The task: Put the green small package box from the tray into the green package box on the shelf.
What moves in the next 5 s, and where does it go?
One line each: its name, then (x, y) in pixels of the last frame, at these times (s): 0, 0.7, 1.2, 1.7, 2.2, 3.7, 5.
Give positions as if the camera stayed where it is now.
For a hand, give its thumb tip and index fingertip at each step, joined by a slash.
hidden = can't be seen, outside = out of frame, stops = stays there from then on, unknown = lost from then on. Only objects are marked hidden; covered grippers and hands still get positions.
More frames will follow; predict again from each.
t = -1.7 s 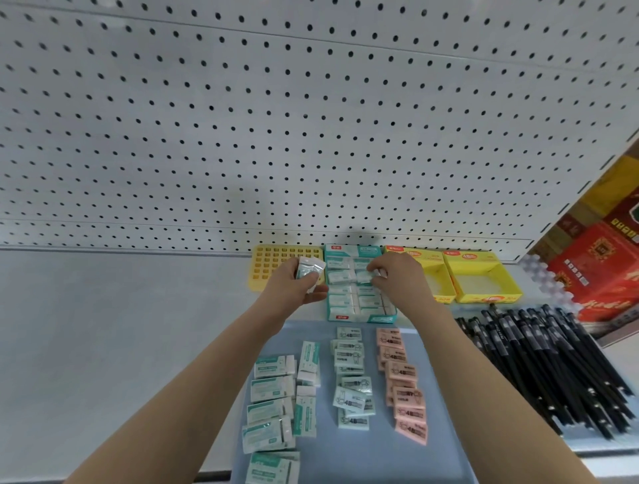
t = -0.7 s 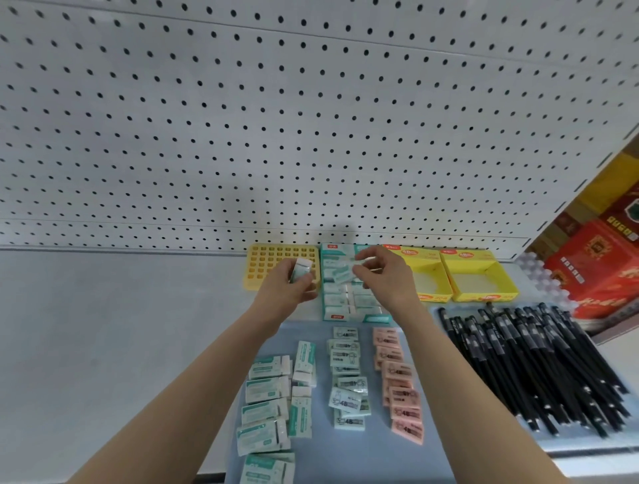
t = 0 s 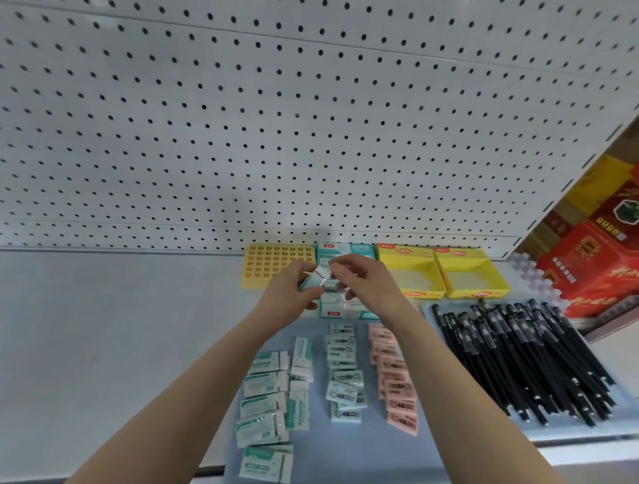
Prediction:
bunch of small green-and-white boxes: (262, 429) (262, 429) (262, 429) (262, 429) (258, 426) (279, 409) (285, 305)
small green-and-white box: (266, 464) (266, 464) (266, 464) (266, 464) (263, 457) (324, 418) hidden
left hand: (320, 287)/(316, 269) (334, 286)/(342, 277) (325, 292)/(337, 279) (264, 363)/(277, 349) (250, 431)/(258, 401) (260, 422)/(264, 377) (282, 294)/(298, 304)
right hand: (334, 268)/(331, 266) (373, 284)/(379, 273) (370, 283)/(367, 277) (366, 319)/(355, 306) (262, 467)/(271, 442) (318, 426)/(330, 417) (356, 293)/(352, 289)

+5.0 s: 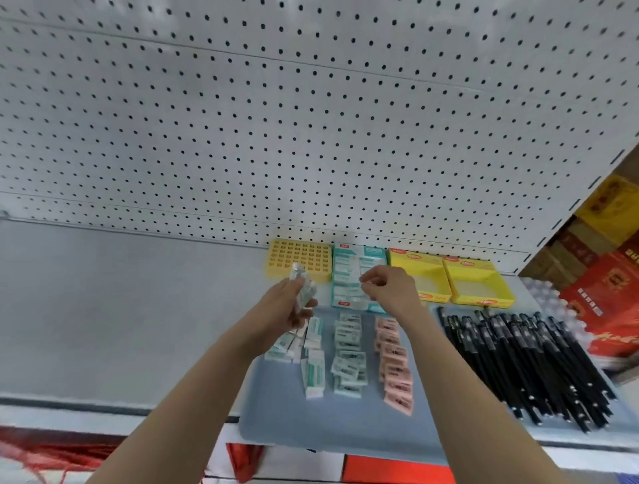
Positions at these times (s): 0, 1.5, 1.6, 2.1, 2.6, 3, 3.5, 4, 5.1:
bunch of small green-and-white boxes: (303, 286) (331, 261) (332, 261) (339, 272) (325, 263) (319, 269) (322, 275) (330, 278) hidden
small green-and-white box: hidden hidden hidden hidden (369, 270) (358, 275) (354, 294) hidden hidden
left hand: (301, 276)/(313, 288) (340, 269)/(337, 274) (342, 269)/(338, 274) (344, 287)/(342, 274) (331, 265)/(328, 262) (323, 269)/(322, 260) (318, 274)/(322, 265) (326, 277)/(333, 265) (349, 298)/(355, 289)
right hand: (366, 286)/(363, 283) (368, 293)/(366, 276) (372, 288)/(368, 275) (363, 273)/(361, 271) (380, 264)/(375, 259) (372, 276)/(358, 265) (363, 298)/(352, 285) (347, 298)/(341, 291) (383, 291)/(379, 292)

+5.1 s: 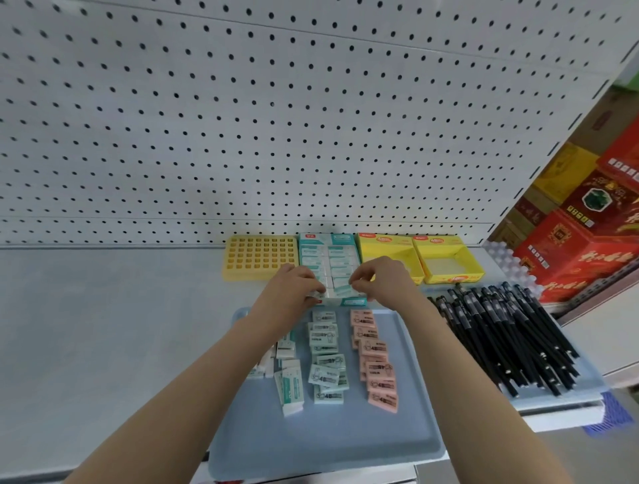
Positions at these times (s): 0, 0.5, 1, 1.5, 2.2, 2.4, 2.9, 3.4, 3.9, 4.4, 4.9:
bunch of small green-and-white boxes: (259, 343) (259, 343) (262, 337) (265, 338) (261, 294) (273, 264) (300, 254) (292, 251) (299, 251) (298, 250) (285, 256)
small green-and-white box: hidden hidden hidden hidden hidden hidden (317, 270) (338, 256) (343, 251) hidden hidden
left hand: (321, 294)/(326, 283) (298, 288)/(309, 275) (274, 363)/(267, 306) (281, 374)/(264, 318) (278, 295)/(264, 277) (278, 252)/(275, 251) (303, 245)/(300, 243) (294, 251)/(290, 246) (298, 255)/(298, 245) (307, 254)/(302, 246) (291, 257)/(285, 246)
right hand: (356, 282)/(352, 283) (353, 285)/(344, 283) (271, 337)/(296, 323) (322, 256)/(312, 248) (318, 248)/(314, 240) (309, 245)/(305, 243) (317, 269)/(312, 255) (352, 251)/(345, 245) (356, 246)/(348, 238) (316, 260)/(313, 250) (319, 260)/(320, 253)

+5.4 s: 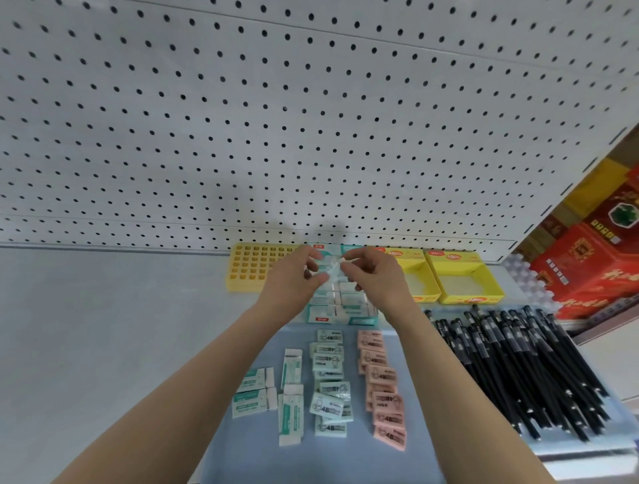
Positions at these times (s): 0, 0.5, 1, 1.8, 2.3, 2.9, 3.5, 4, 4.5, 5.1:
bunch of small green-and-white boxes: (254, 391) (254, 391) (254, 391) (254, 391) (254, 391) (257, 385) (225, 382) (214, 376) (249, 358) (282, 340)
small green-and-white box: (337, 268) (351, 270) (352, 272) hidden hidden hidden hidden hidden hidden hidden
left hand: (326, 272)/(322, 255) (307, 274)/(325, 254) (325, 283)/(335, 257) (327, 283)/(326, 267) (276, 352)/(276, 327) (265, 400)/(267, 364) (233, 391)/(234, 349) (226, 384)/(223, 342) (281, 409)/(276, 352) (272, 349)/(293, 313)
right hand: (345, 265)/(344, 260) (359, 268)/(366, 261) (361, 278)/(358, 259) (362, 276)/(353, 265) (328, 314)/(317, 306) (300, 358)/(295, 356) (281, 397)/(285, 383) (252, 362)/(262, 346) (280, 350)/(277, 336) (362, 297)/(362, 284)

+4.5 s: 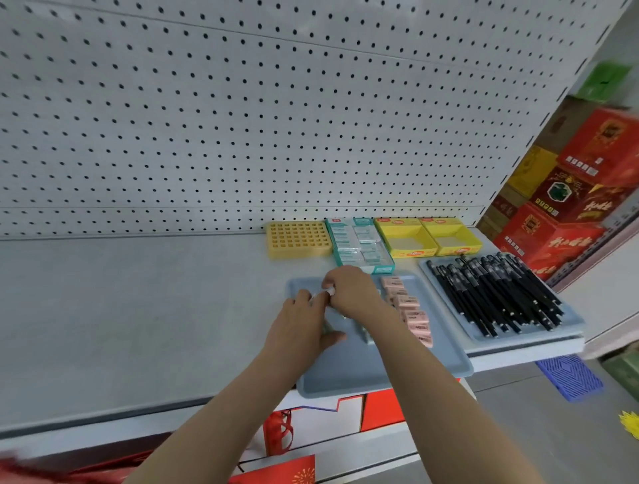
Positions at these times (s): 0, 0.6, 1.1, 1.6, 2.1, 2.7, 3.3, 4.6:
bunch of small green-and-white boxes: (309, 296) (327, 286) (345, 250) (322, 244) (326, 248) (323, 247) (338, 241) (356, 243)
left hand: (340, 329)/(328, 291) (321, 293)/(332, 265) (351, 262)/(350, 233) (333, 250)/(324, 226) (337, 257)/(322, 231) (331, 256)/(323, 234) (352, 248)/(338, 227) (354, 238)/(354, 231)
right hand: (330, 290)/(323, 282) (379, 253)/(378, 243) (363, 239)/(360, 240) (375, 244)/(369, 239) (348, 260)/(351, 252) (356, 257)/(355, 249) (396, 234)/(391, 233) (365, 238)/(362, 232)

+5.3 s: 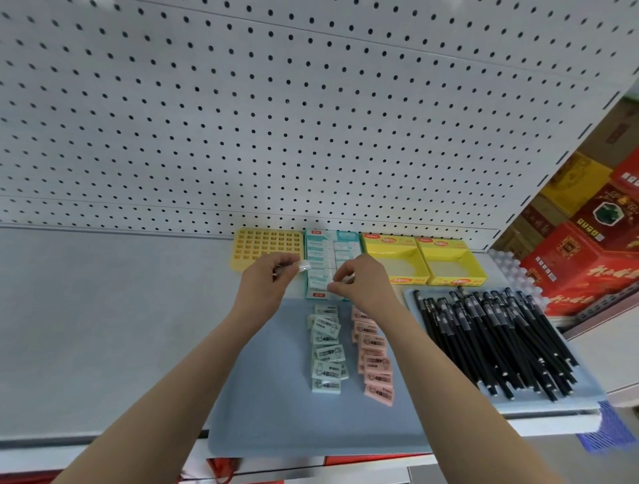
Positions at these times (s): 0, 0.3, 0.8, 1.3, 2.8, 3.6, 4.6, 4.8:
bunch of small green-and-white boxes: (298, 266) (311, 268) hidden hidden hidden hidden hidden hidden
small pale green 4B eraser: hidden hidden hidden hidden hidden (319, 319) (400, 254) (390, 247)
left hand: (294, 264)/(295, 256) (312, 273)/(312, 258) (331, 282)/(341, 269) (325, 285)/(326, 284) (326, 304)/(328, 297) (268, 276)/(267, 276) (352, 251)/(350, 249) (360, 253)/(354, 252)
right hand: (328, 284)/(334, 281) (335, 258)/(333, 263) (346, 289)/(341, 282) (349, 293)/(347, 289) (363, 278)/(355, 273) (320, 327)/(324, 315) (406, 254)/(400, 246) (395, 248)/(389, 243)

